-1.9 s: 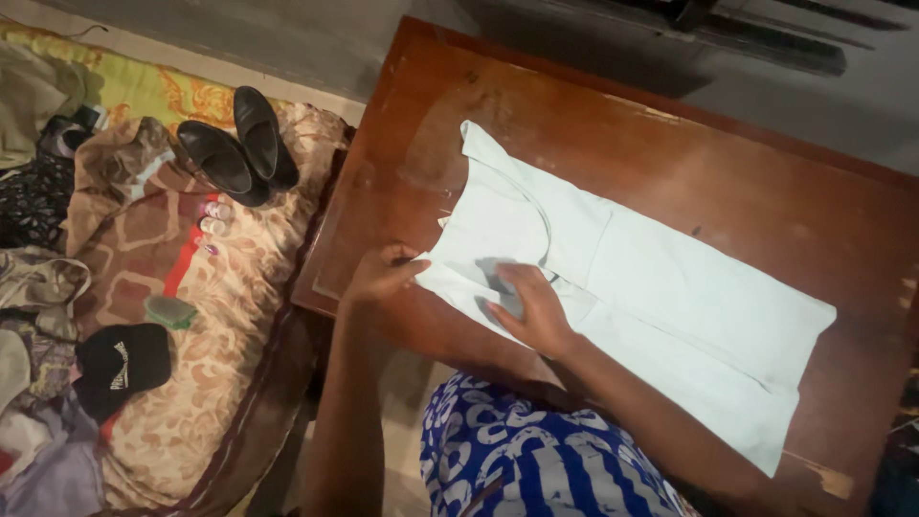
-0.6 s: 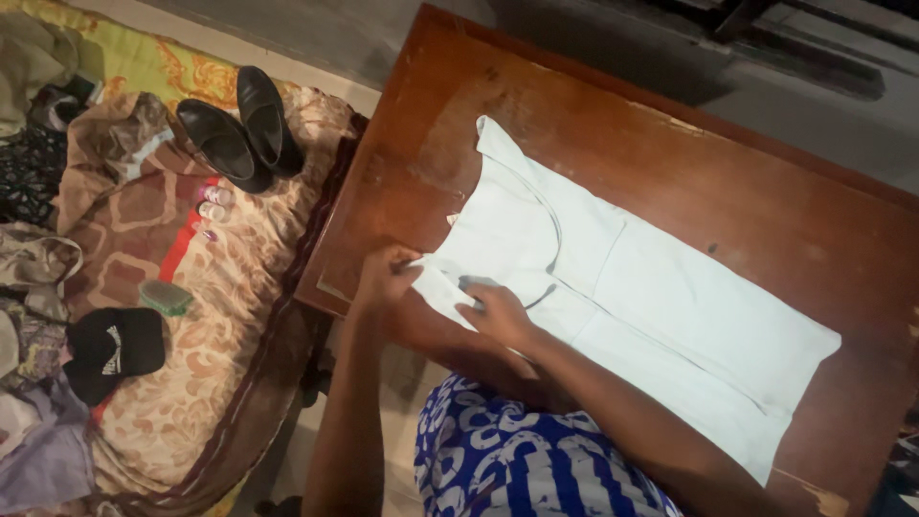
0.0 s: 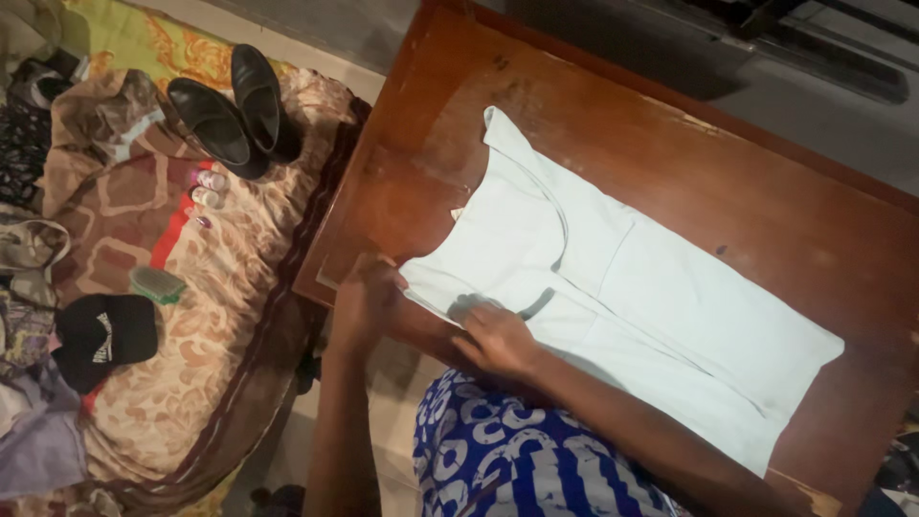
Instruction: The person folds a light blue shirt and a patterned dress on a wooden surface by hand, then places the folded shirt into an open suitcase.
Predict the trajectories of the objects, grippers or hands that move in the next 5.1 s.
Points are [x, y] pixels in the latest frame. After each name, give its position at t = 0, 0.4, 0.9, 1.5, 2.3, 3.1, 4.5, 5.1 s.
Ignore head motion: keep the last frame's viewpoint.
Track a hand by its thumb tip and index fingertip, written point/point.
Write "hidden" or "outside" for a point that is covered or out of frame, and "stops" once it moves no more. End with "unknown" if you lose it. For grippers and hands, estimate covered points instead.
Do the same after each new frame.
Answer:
left hand: [394, 283]/[399, 283] [396, 286]/[401, 275] [401, 261]/[401, 254] [394, 261]/[393, 255] [461, 303]/[422, 267] [563, 345]/[564, 326] [671, 386]/[695, 342] [834, 352]/[857, 328]
right hand: [457, 341]/[464, 324] [458, 264]/[443, 275] [442, 293]/[449, 289] [442, 292]/[444, 279] [527, 358]/[544, 312] [743, 407]/[772, 396] [825, 445]/[820, 452] [764, 459]/[759, 473]

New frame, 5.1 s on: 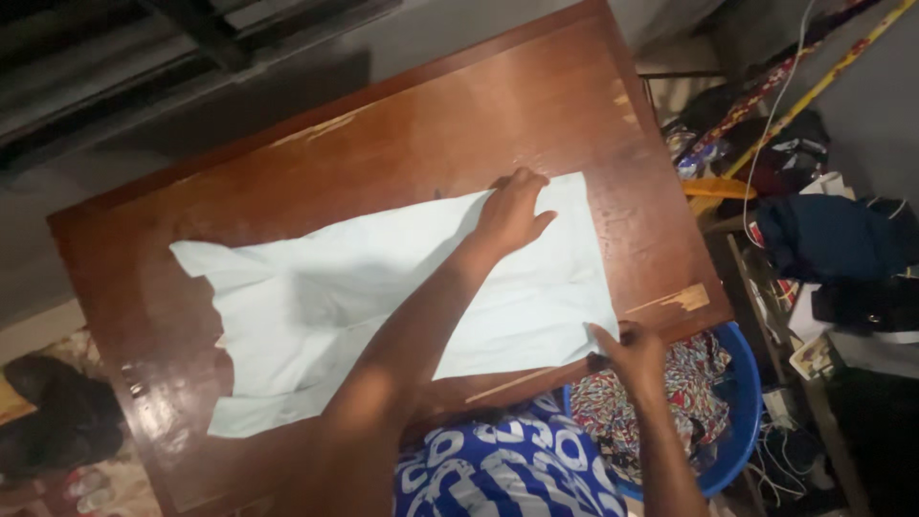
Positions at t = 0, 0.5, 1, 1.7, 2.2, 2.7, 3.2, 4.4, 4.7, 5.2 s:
light blue shirt: [402, 294] [412, 289] [414, 282] [414, 290] [414, 294] [419, 303] [453, 290] [457, 292] [452, 291] [449, 297]
left hand: [549, 215]/[544, 186] [572, 198]/[583, 185] [540, 202]/[550, 185] [489, 216]/[483, 228] [498, 267]/[474, 246] [499, 316]/[490, 279] [523, 306]/[513, 284] [514, 222]/[500, 219] [500, 222]/[487, 204] [486, 243]/[460, 201]
right hand: [595, 329]/[608, 338] [614, 331]/[617, 328] [564, 353]/[566, 338] [502, 350]/[505, 333] [539, 328]/[545, 321] [540, 303]/[557, 292] [581, 274]/[589, 267] [544, 342]/[551, 324] [548, 349]/[549, 335] [508, 352]/[525, 335]

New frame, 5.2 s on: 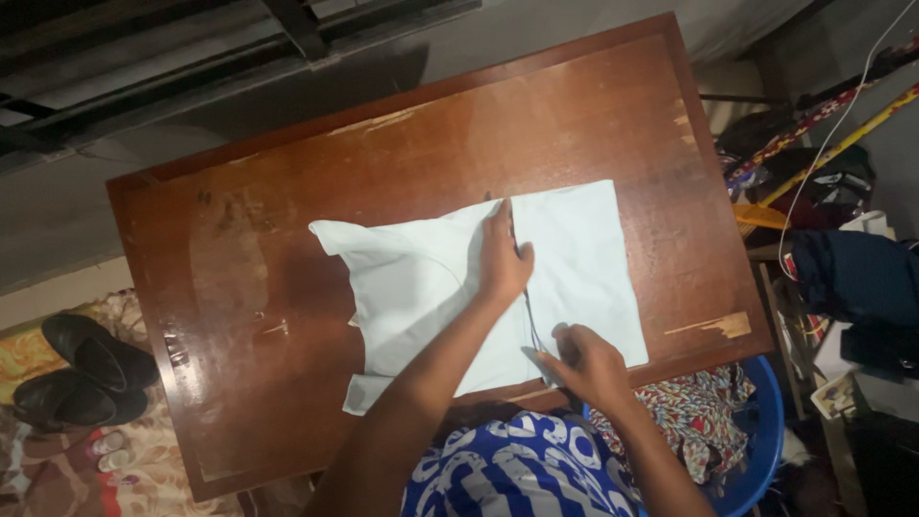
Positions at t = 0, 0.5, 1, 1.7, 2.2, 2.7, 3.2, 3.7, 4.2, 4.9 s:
light blue shirt: [485, 294] [494, 297] [504, 298] [551, 289] [539, 293] [538, 293] [539, 294] [526, 296] [535, 295] [506, 282]
left hand: [529, 244]/[507, 200] [578, 303]/[560, 273] [613, 281]/[605, 273] [522, 302]/[530, 278] [489, 305]/[493, 294] [492, 317]/[487, 308] [509, 364]/[461, 302] [546, 393]/[549, 362] [570, 389]/[562, 379] [546, 362]/[518, 320]
right hand: [545, 355]/[562, 339] [616, 301]/[637, 293] [598, 341]/[607, 321] [545, 325]/[551, 304] [545, 325]/[550, 305] [549, 336]/[551, 318] [593, 410]/[595, 380] [594, 328]/[606, 309] [592, 312]/[616, 289] [553, 314]/[547, 295]

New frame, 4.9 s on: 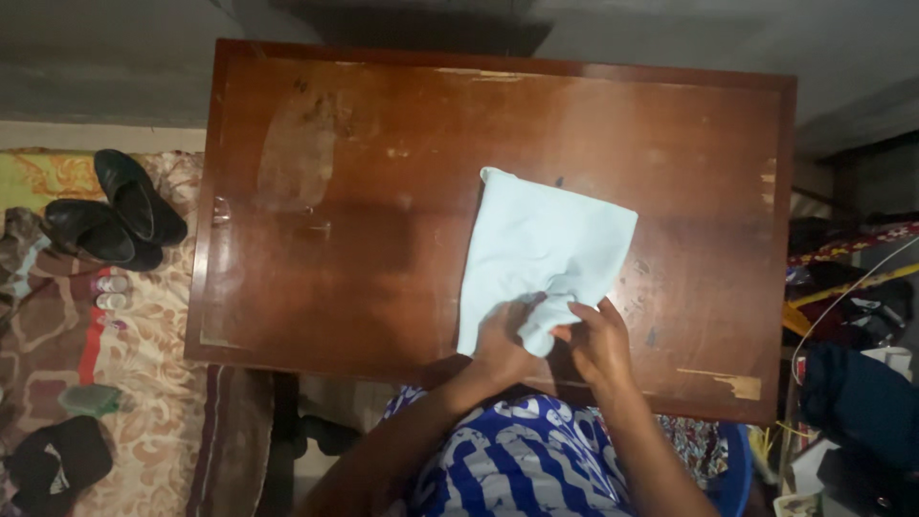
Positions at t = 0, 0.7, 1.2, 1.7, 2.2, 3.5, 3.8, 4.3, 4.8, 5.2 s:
light blue shirt: [543, 258] [475, 309] [419, 316] [423, 272] [438, 274] [462, 264] [472, 276] [423, 354] outside outside
left hand: [556, 344]/[543, 297] [474, 309]/[487, 293] [359, 302]/[373, 284] [369, 283]/[371, 267] [411, 333]/[419, 326] [389, 255]/[346, 230] [419, 243]/[399, 227] [371, 379]/[373, 360] outside outside
right hand: [576, 305]/[574, 287] [579, 267]/[558, 269] [513, 282]/[490, 282] [514, 246]/[514, 221] [501, 294]/[508, 289] [564, 211]/[575, 211] [523, 226]/[532, 217] [459, 292]/[462, 280] [364, 507]/[353, 486] outside

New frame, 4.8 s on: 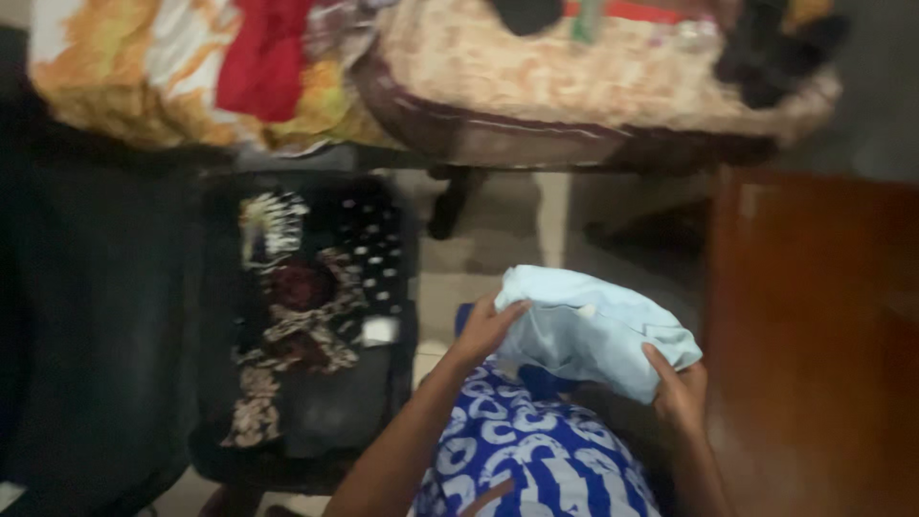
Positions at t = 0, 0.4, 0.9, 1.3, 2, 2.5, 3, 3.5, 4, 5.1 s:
light blue shirt: [592, 330] [409, 267] [350, 211] [367, 202] [306, 239] [306, 239] [306, 239] [306, 239] [306, 239] hidden
left hand: [528, 306]/[532, 299] [343, 257]/[347, 259] [312, 180]/[306, 181] [333, 164]/[330, 162] [357, 193]/[341, 161] [351, 198]/[329, 170] [352, 257]/[324, 237] [351, 246]/[341, 233] [358, 228]/[351, 220] [637, 420]/[658, 411]
right hand: [648, 349]/[657, 328] [464, 257]/[466, 247] [388, 207]/[393, 207] [412, 187]/[424, 193] [363, 199]/[395, 182] [356, 211]/[385, 184] [345, 235]/[345, 216] [330, 239]/[332, 221] [392, 242]/[392, 236] outside/[690, 461]

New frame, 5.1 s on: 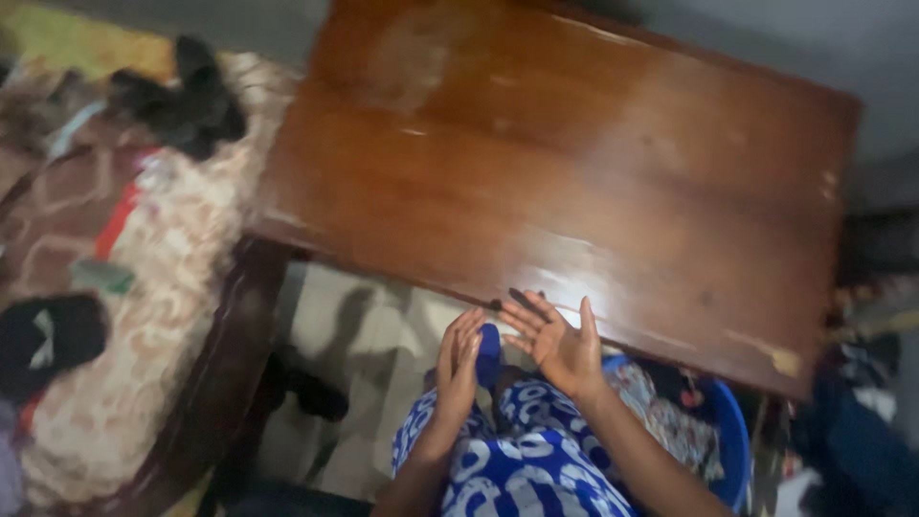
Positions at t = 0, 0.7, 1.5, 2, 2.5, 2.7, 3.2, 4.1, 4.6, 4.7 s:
multicolored patterned dress: [668, 424] [668, 424] [707, 374] [723, 380] outside outside [519, 151] [697, 67] [623, 92] [619, 97]
left hand: [473, 340]/[472, 313] [671, 327]/[665, 310] [704, 353]/[691, 335] [710, 365]/[693, 340] [892, 434]/outside [866, 454]/outside [477, 195]/[452, 150] [501, 106]/[477, 110] [502, 157]/[485, 132] [492, 158]/[482, 143]
right hand: [589, 299]/[524, 296] [755, 360]/[717, 347] [685, 342]/[673, 353] [747, 407]/[739, 395] outside outside [727, 249]/[731, 167] outside [793, 161]/[819, 140] [772, 187]/[789, 168]

